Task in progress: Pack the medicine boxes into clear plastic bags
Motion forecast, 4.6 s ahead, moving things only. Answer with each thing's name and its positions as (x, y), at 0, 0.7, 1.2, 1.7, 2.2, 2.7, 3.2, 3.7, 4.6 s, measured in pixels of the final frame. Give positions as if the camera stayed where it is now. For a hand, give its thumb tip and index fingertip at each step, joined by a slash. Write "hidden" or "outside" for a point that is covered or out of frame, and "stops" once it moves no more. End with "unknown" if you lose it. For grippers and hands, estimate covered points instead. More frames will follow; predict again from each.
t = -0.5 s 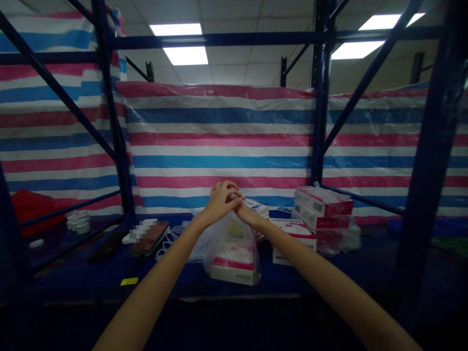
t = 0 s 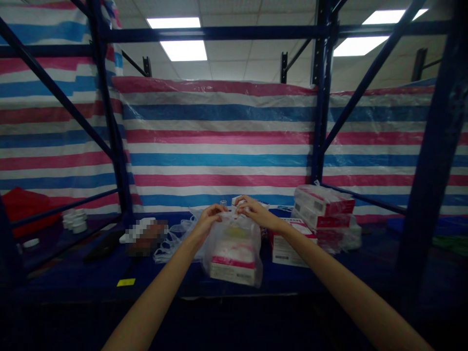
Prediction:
pink and white medicine box: (233, 263) (233, 265) (233, 263) (232, 266) (236, 263) (244, 264) (242, 263) (242, 264) (331, 167)
clear plastic bag with yellow smiley: (233, 249) (233, 251) (233, 250) (230, 258) (234, 256) (238, 256) (237, 256) (237, 259) (329, 162)
left hand: (224, 217)/(225, 215) (228, 212)/(236, 218) (213, 222)/(219, 224) (202, 236)/(205, 224) (232, 249)/(230, 234) (236, 253)/(233, 238) (236, 255)/(233, 240) (222, 254)/(219, 241) (211, 251)/(209, 239)
right hand: (238, 208)/(236, 215) (239, 213)/(233, 215) (256, 219)/(257, 221) (257, 256)/(254, 239) (233, 258)/(235, 233) (237, 250)/(233, 241) (245, 247)/(241, 241) (234, 248)/(229, 237) (330, 152)/(333, 145)

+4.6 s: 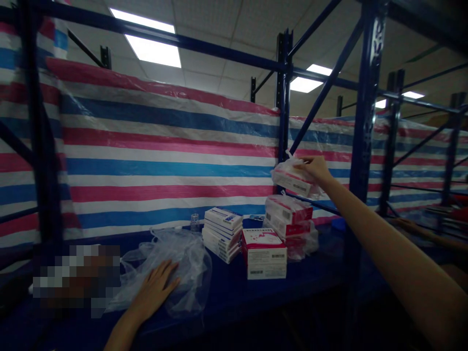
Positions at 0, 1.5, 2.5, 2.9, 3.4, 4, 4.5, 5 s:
pink and white medicine box: (295, 179) (290, 198) stops
clear plastic bag with yellow smiley: (293, 175) (290, 193) stops
clear plastic bag: (175, 268) (175, 268) (166, 277) (171, 279) (166, 312) (171, 293) (166, 299) (164, 300)
left hand: (178, 281)/(177, 265) (172, 277)/(179, 269) (107, 298)/(117, 281) (128, 285)/(121, 301) (221, 325)/(224, 296) (127, 330)/(142, 298) (95, 332)/(129, 277) (142, 318)/(148, 314)
right hand: (293, 166)/(295, 161) (255, 283)/(246, 277) (200, 258)/(190, 255) (206, 254)/(199, 252) (221, 294)/(213, 283) (210, 276)/(207, 263) (198, 265)/(193, 262) (202, 249)/(199, 247)

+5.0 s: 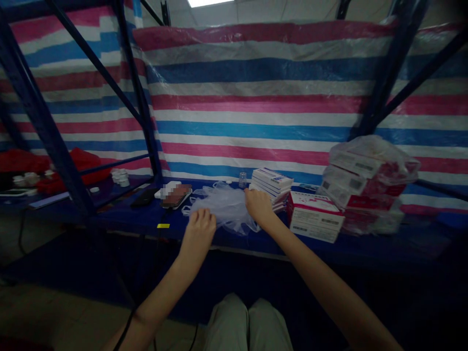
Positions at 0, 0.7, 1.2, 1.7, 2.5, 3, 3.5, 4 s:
clear plastic bag: (225, 210) (229, 206) (232, 208) (219, 215) (230, 216) (234, 212) (230, 214) (235, 217)
pink and white medicine box: (316, 211) (316, 211) (316, 211) (316, 211) (316, 211) (316, 211) (319, 202) (242, 209)
left hand: (210, 221)/(213, 221) (205, 208)/(216, 200) (216, 210)/(217, 210) (211, 232)/(216, 211) (218, 221)/(222, 214) (219, 215)/(216, 197) (212, 195)/(205, 199) (205, 188)/(201, 194)
right hand: (250, 195)/(247, 194) (248, 196)/(245, 193) (258, 197)/(251, 190) (224, 208)/(221, 209) (252, 215)/(242, 217) (323, 215)/(298, 183) (328, 207)/(306, 188) (249, 208)/(233, 200)

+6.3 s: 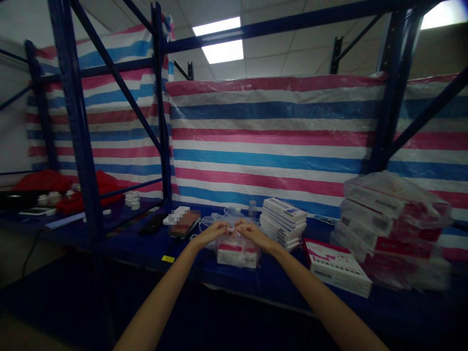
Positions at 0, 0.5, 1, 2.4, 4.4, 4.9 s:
left hand: (231, 232)/(231, 236) (234, 231)/(236, 228) unknown
right hand: (236, 228)/(233, 237) (237, 230)/(231, 227) (238, 234)/(234, 230) (244, 240)/(243, 229) (241, 218)/(240, 223) (238, 227)/(233, 232)

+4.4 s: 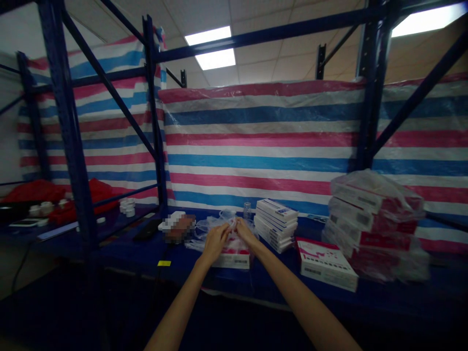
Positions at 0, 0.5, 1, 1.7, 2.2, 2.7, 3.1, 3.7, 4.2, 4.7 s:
clear plastic bag: (230, 246) (230, 246) (228, 246) (230, 245) (229, 240) (234, 237) (239, 234) (306, 176) (308, 200) (309, 225)
pink and white medicine box: (231, 254) (231, 254) (231, 254) (231, 254) (231, 254) (235, 245) (237, 239) (307, 180) (308, 204) (310, 227)
left hand: (229, 229)/(232, 231) (228, 232)/(231, 231) (228, 232)/(224, 232) (228, 231)/(229, 235) (210, 233)/(213, 234) (207, 226)/(210, 224) (207, 226)/(210, 224) (215, 237)/(218, 238) (216, 239)/(217, 234) (216, 233)/(214, 234)
right hand: (234, 220)/(233, 225) (230, 228)/(226, 234) unknown

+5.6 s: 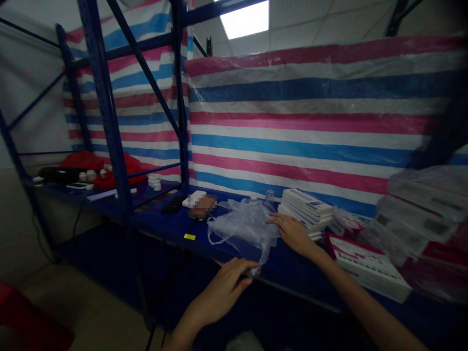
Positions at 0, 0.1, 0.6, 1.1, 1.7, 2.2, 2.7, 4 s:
clear plastic bag: (243, 231) (246, 236) (248, 237) (265, 233) (281, 238) (269, 243) (263, 244) (282, 236)
left hand: (251, 279)/(262, 266) (266, 286)/(279, 272) (241, 269)/(251, 270) (251, 242)/(255, 241) (248, 228)/(253, 221) (227, 253)/(244, 237) (240, 232)/(249, 218) (246, 220)/(250, 220)
right hand: (278, 227)/(265, 223) (271, 237)/(263, 229) (262, 268)/(259, 252) (283, 227)/(271, 221) (262, 249)/(252, 244) (289, 242)/(283, 238) (277, 241)/(273, 239) (280, 242)/(268, 235)

